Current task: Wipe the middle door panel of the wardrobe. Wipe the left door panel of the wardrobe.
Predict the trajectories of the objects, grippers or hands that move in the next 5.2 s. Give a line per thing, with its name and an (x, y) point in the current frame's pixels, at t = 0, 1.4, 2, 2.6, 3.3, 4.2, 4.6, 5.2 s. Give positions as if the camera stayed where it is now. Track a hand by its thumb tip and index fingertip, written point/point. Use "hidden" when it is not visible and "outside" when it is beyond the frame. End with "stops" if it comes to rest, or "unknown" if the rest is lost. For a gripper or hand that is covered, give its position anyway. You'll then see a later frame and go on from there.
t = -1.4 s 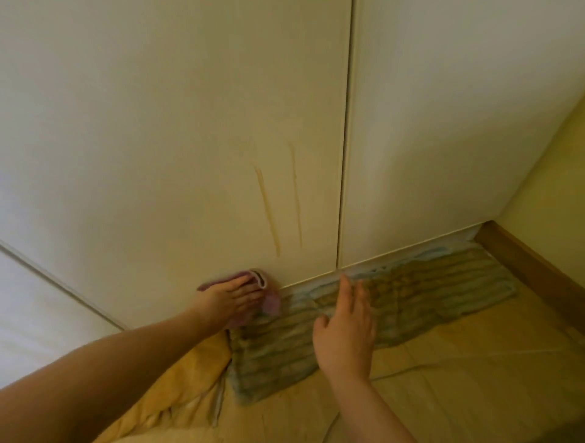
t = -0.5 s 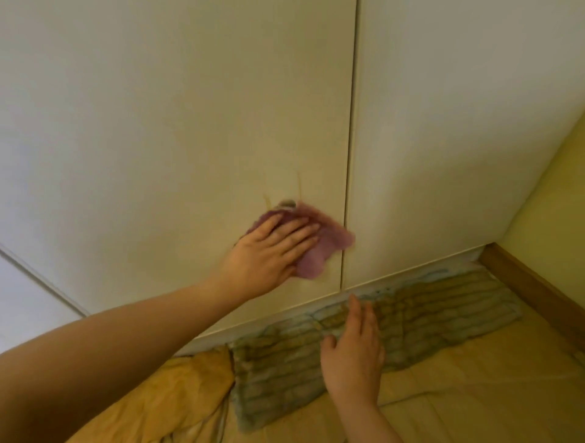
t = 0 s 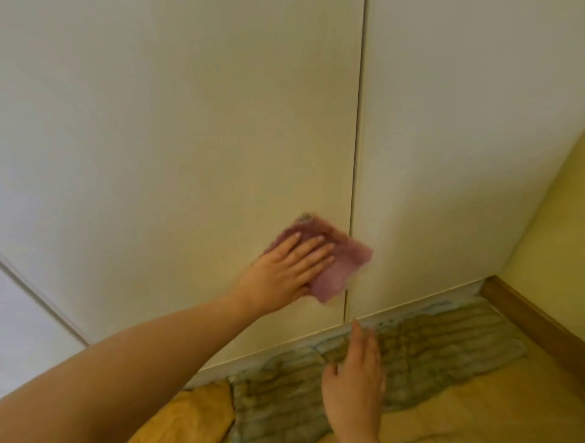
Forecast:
purple and gray cleaning cloth: (322, 256) (263, 261) (302, 174) (227, 307) (267, 348) hidden hidden hidden
left hand: (300, 278)/(311, 248) (252, 273)/(264, 243) (286, 204)/(303, 173) (215, 308)/(228, 294) (255, 349)/(266, 335) unknown
right hand: (331, 352)/(360, 310) (333, 254)/(374, 201) (344, 267)/(378, 212) (307, 290)/(332, 238) (269, 342)/(267, 338) unknown

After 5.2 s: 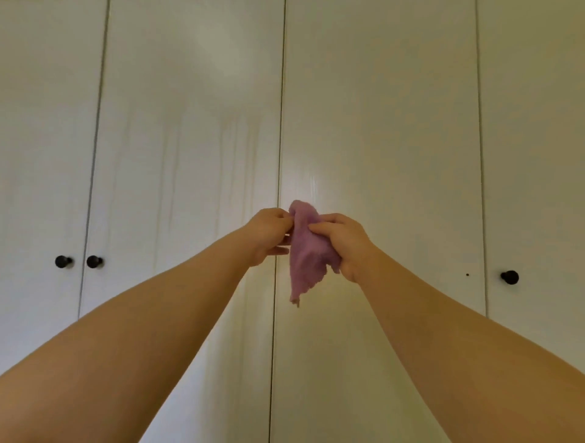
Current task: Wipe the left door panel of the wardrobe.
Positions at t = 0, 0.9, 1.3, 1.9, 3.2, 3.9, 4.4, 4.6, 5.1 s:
purple and gray cleaning cloth: (309, 250) (235, 184) (300, 148) (291, 106) (238, 112) (238, 110) (182, 105) (203, 87) (207, 94)
left hand: (293, 220)/(300, 228) (214, 168)/(214, 162) (217, 123)/(223, 118) (214, 120)/(202, 90) (182, 109)/(173, 78) (147, 124)/(147, 100) (144, 120)/(154, 107) (142, 118)/(151, 101) (132, 114)/(145, 94)
right hand: (307, 228)/(308, 222) (262, 149)/(248, 148) (276, 113)/(269, 106) (253, 77)/(255, 67) (206, 118)/(201, 99) (205, 101)/(209, 83) (152, 111)/(142, 92) (167, 85)/(163, 66) (168, 86)/(164, 68)

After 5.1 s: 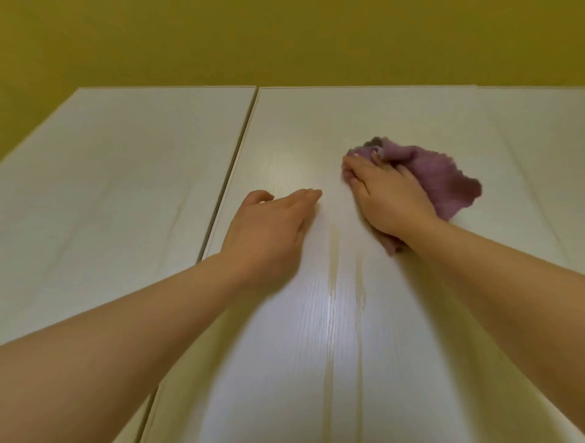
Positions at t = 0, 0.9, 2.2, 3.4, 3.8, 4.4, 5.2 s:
purple and gray cleaning cloth: (413, 185) (288, 199) (346, 197) (291, 237) (311, 257) (282, 310) (374, 270)
left hand: (298, 203)/(318, 177) (213, 209)/(225, 177) (251, 190)/(264, 158) (203, 266)/(216, 226) (195, 295)/(205, 245) (179, 322)/(201, 264) (263, 290)/(259, 236)
right hand: (349, 171)/(340, 151) (232, 193)/(230, 168) (308, 180)/(303, 159) (246, 238)/(238, 212) (262, 253)/(258, 219) (228, 320)/(229, 286) (316, 253)/(321, 215)

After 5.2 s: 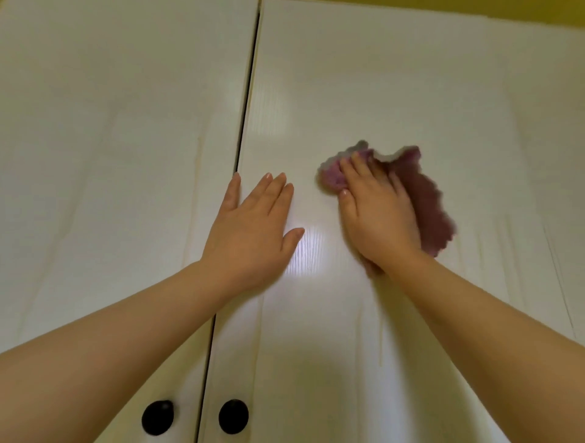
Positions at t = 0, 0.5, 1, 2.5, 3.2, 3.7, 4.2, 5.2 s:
purple and gray cleaning cloth: (393, 199) (379, 233) (403, 186) (489, 217) (508, 227) (479, 232) (451, 196) (311, 254)
left hand: (299, 217)/(290, 169) (301, 208)/(290, 168) (291, 213)/(282, 194) (392, 199)/(384, 154) (383, 198)/(383, 168) (384, 200)/(377, 152) (299, 218)/(290, 162) (226, 300)/(220, 258)
right hand: (344, 185)/(344, 150) (327, 227)/(323, 186) (355, 178)/(355, 144) (432, 215)/(416, 173) (455, 221)/(448, 180) (425, 241)/(409, 207) (412, 189)/(405, 153) (266, 265)/(258, 247)

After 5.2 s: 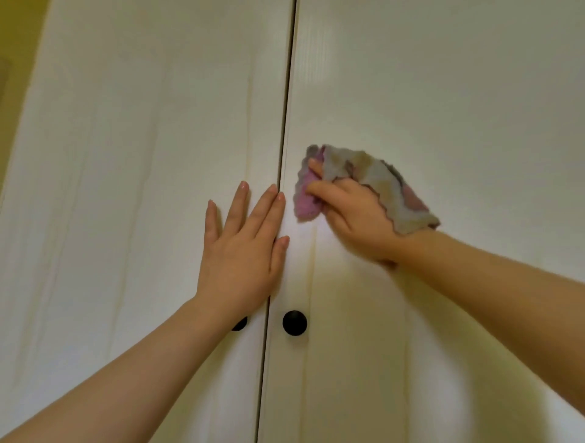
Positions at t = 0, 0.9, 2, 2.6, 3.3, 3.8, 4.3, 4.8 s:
purple and gray cleaning cloth: (362, 190) (363, 220) (387, 279) (387, 254) (480, 251) (474, 298) (521, 238) (577, 252)
left hand: (282, 232)/(273, 197) (295, 301)/(291, 302) (305, 309)/(292, 319) (303, 309)/(290, 321) (353, 286)/(350, 245) (387, 275)/(382, 237) (397, 252)/(392, 216) (429, 252)/(424, 205)
right hand: (317, 200)/(308, 186) (309, 236)/(303, 214) (325, 302)/(305, 280) (329, 281)/(315, 257) (406, 246)/(398, 214) (415, 294)/(403, 261) (454, 226)/(451, 194) (509, 220)/(510, 181)

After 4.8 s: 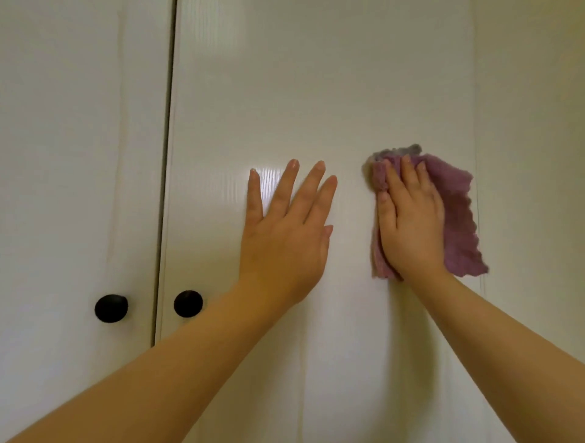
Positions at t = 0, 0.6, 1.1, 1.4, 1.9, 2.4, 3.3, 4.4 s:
purple and gray cleaning cloth: (427, 215) (440, 260) (473, 232) (470, 260) (494, 239) (495, 312) (496, 326) (486, 366)
left hand: (323, 219)/(319, 176) (341, 209)/(323, 185) (382, 224)/(370, 199) (387, 216)/(374, 197) (390, 241)/(363, 218) (392, 289)/(383, 249) (382, 346)/(361, 302) (377, 371)/(360, 325)
right hand: (384, 189)/(386, 157) (397, 250)/(393, 218) (435, 217)/(435, 183) (436, 246)/(438, 210) (453, 218)/(451, 187) (451, 293)/(456, 259) (472, 321)/(460, 278) (463, 365)/(445, 319)

